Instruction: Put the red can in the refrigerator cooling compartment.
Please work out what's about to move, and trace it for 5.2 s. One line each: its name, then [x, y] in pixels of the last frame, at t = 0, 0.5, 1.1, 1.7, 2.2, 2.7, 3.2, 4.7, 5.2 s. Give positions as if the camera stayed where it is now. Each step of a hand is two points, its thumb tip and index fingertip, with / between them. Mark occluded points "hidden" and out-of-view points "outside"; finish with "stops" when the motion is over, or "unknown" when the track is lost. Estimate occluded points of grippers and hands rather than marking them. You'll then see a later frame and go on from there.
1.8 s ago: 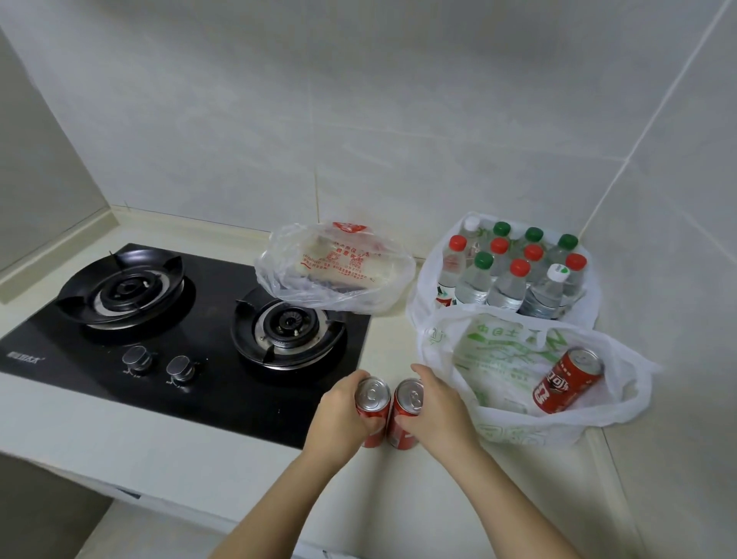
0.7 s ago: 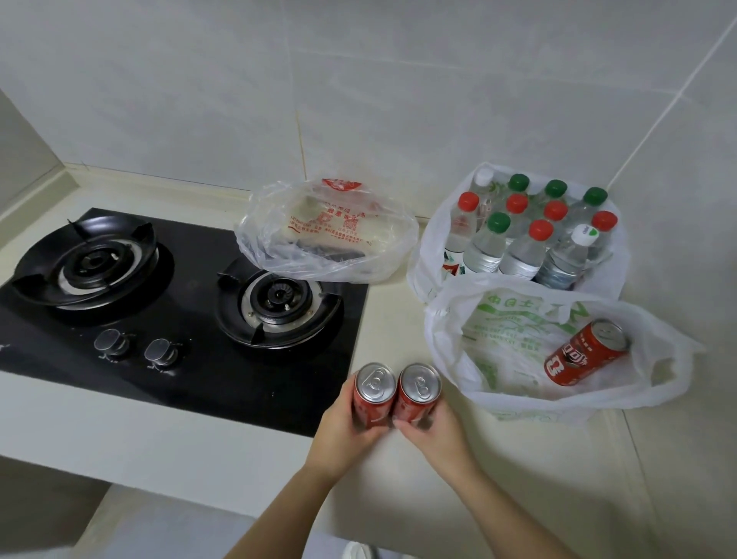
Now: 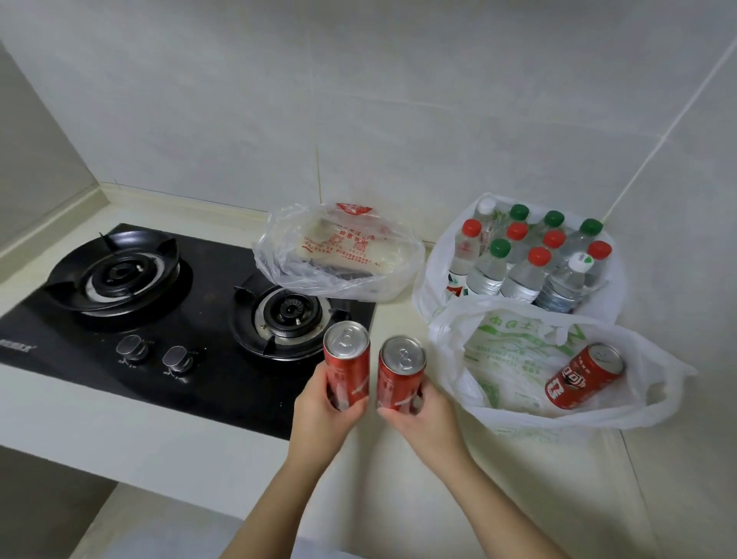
slim red cola can: [348, 365] [269, 217] outside hidden hidden hidden hidden hidden hidden
slim red cola can: [400, 375] [403, 214] [207, 290] hidden hidden hidden hidden hidden hidden
left hand: [368, 403]/[353, 378] [327, 289]/[295, 242] [140, 482]/[36, 473] unknown
right hand: [380, 415]/[391, 384] [364, 277]/[379, 230] [184, 393]/[185, 312] unknown

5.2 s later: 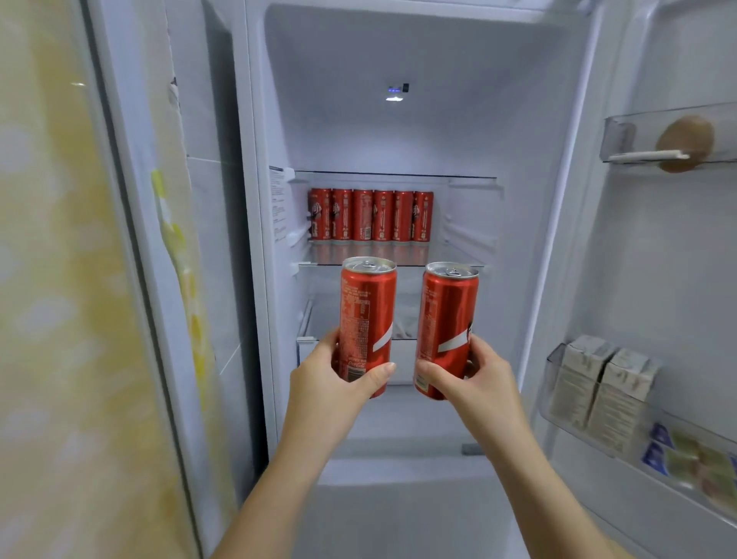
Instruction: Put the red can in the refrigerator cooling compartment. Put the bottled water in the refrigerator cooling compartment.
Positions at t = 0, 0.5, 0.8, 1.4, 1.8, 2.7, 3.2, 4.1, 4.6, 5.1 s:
slim red cola can: [367, 326] [385, 239] [389, 223] [394, 226] [402, 220] [416, 217] [415, 216] [416, 211] hidden hidden
slim red cola can: [446, 330] [434, 241] [431, 228] [430, 227] [432, 222] [440, 217] [439, 216] [437, 211] hidden hidden
left hand: [392, 366]/[371, 337] [404, 263]/[386, 243] [404, 242]/[388, 226] [408, 241]/[392, 231] [411, 238]/[396, 233] [425, 234]/[404, 239] [426, 233]/[402, 242] [494, 251]/[474, 238] outside unknown
right hand: [416, 365]/[439, 331] [414, 260]/[432, 244] [413, 246]/[429, 232] [416, 241]/[438, 232] [420, 236]/[428, 233] [433, 232]/[444, 238] [431, 230]/[443, 241] [513, 266]/[530, 227] outside unknown

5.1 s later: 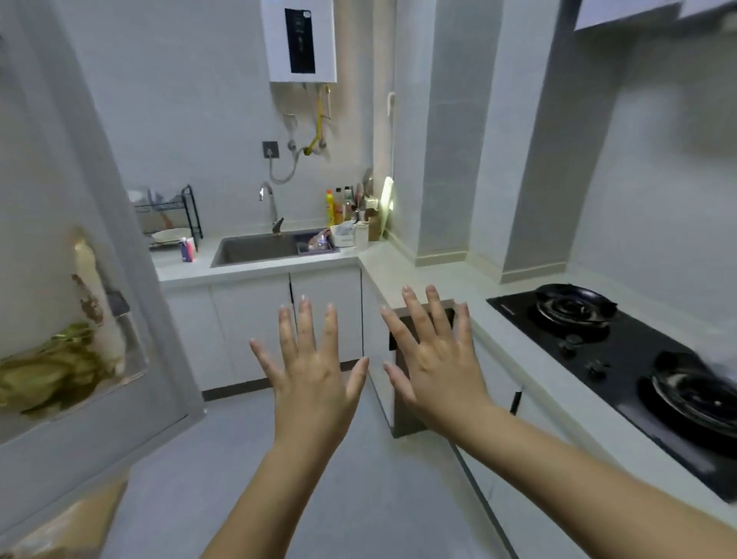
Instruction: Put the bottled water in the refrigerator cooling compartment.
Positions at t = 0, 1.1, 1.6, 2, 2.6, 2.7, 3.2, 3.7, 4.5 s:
slim red cola can: hidden outside outside outside outside outside outside outside [718, 440]
left hand: [365, 358]/[328, 307] outside outside outside outside outside outside outside [721, 481]/[700, 440]
right hand: [385, 365]/[389, 304] outside outside outside outside outside outside outside outside

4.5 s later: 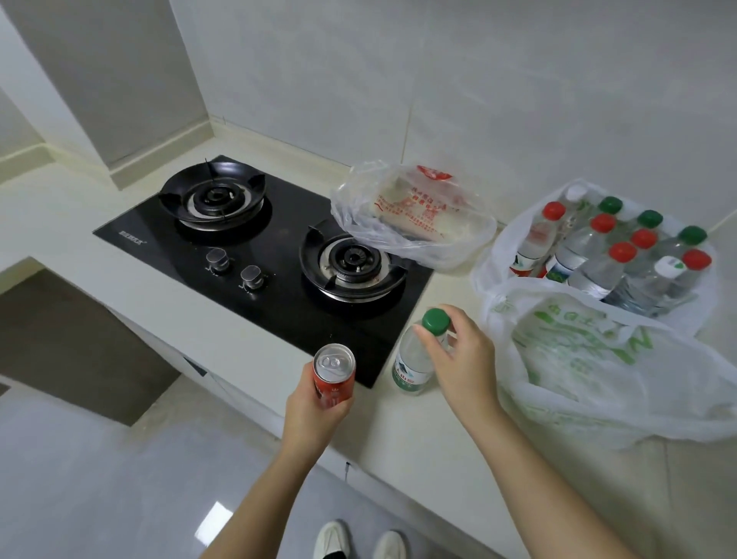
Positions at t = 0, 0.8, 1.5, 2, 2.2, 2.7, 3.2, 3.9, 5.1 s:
slim red cola can: [334, 378] [336, 378] [343, 382] [332, 365] [313, 304] [47, 265] hidden hidden hidden
green-capped water bottle: [419, 353] [425, 357] [430, 360] [436, 349] [430, 282] [286, 166] outside hidden hidden
left hand: [354, 401]/[332, 364] [349, 414]/[336, 372] [361, 409]/[351, 388] [351, 400]/[339, 374] [342, 349]/[325, 320] [182, 310]/[133, 284] outside unknown
right hand: [415, 324]/[430, 314] [390, 387]/[427, 354] [382, 375]/[419, 361] [387, 372]/[414, 356] [370, 330]/[402, 304] [240, 284]/[268, 218] outside unknown

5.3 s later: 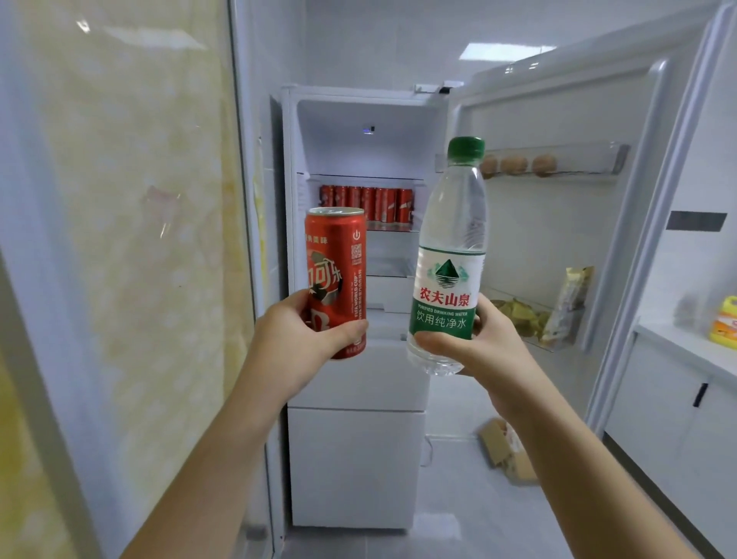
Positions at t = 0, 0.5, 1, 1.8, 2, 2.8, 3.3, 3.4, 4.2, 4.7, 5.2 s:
slim red cola can: [336, 282] [344, 271] [336, 237] [358, 230] [363, 221] [377, 206] stops
green-capped water bottle: [449, 257] [439, 251] [395, 224] [393, 226] [394, 223] [399, 218] [397, 215] [397, 215] [399, 215] [399, 215] [391, 221]
left hand: [368, 320]/[336, 293] [371, 297]/[345, 277] [349, 252]/[336, 241] [369, 239]/[360, 233] [371, 231]/[361, 223] [382, 213]/[375, 213] [382, 213]/[370, 212] [382, 213]/[368, 211] [381, 215]/[363, 207] [378, 214]/[364, 203] [371, 252]/[365, 245]
right hand: [418, 340]/[432, 301] [412, 315]/[424, 285] [376, 267]/[386, 247] [379, 251]/[390, 238] [381, 247]/[393, 235] [385, 238]/[399, 228] [384, 235]/[396, 225] [385, 235]/[396, 225] [385, 237]/[397, 226] [384, 235]/[396, 227] [373, 241]/[385, 236]

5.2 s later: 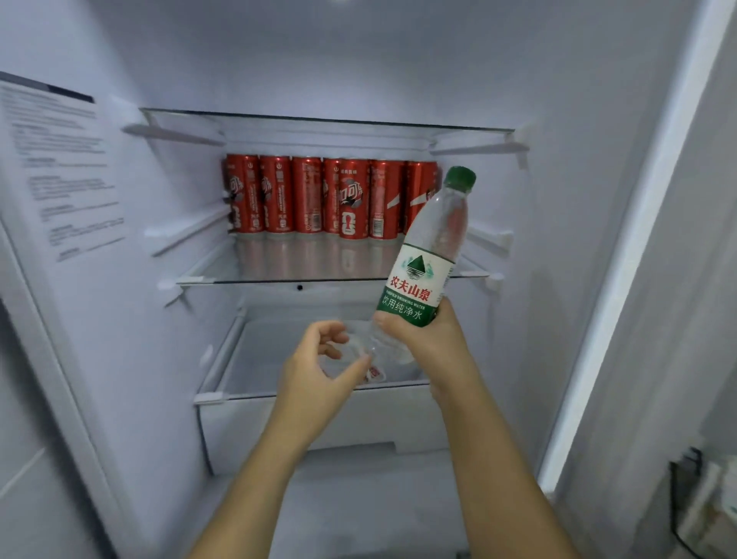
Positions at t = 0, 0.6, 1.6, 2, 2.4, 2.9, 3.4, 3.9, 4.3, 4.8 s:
green-capped water bottle: [424, 256] [375, 328] [345, 356] [335, 339] [310, 338] [265, 324] [260, 303] [254, 314] [250, 323] [250, 323]
left hand: [370, 357]/[349, 330] [334, 394]/[308, 357] [292, 352]/[290, 352] [319, 333]/[299, 320] [326, 318]/[306, 305] [278, 330]/[275, 304] [264, 316]/[264, 299] [275, 313]/[269, 301] [324, 351]/[315, 327] outside
right hand: [375, 319]/[404, 295] [361, 326]/[368, 323] [406, 339]/[402, 344] [365, 355]/[372, 348] [365, 339]/[363, 338] [354, 345]/[359, 331] [353, 345]/[358, 332] [360, 342]/[363, 333] [371, 379]/[383, 360] outside

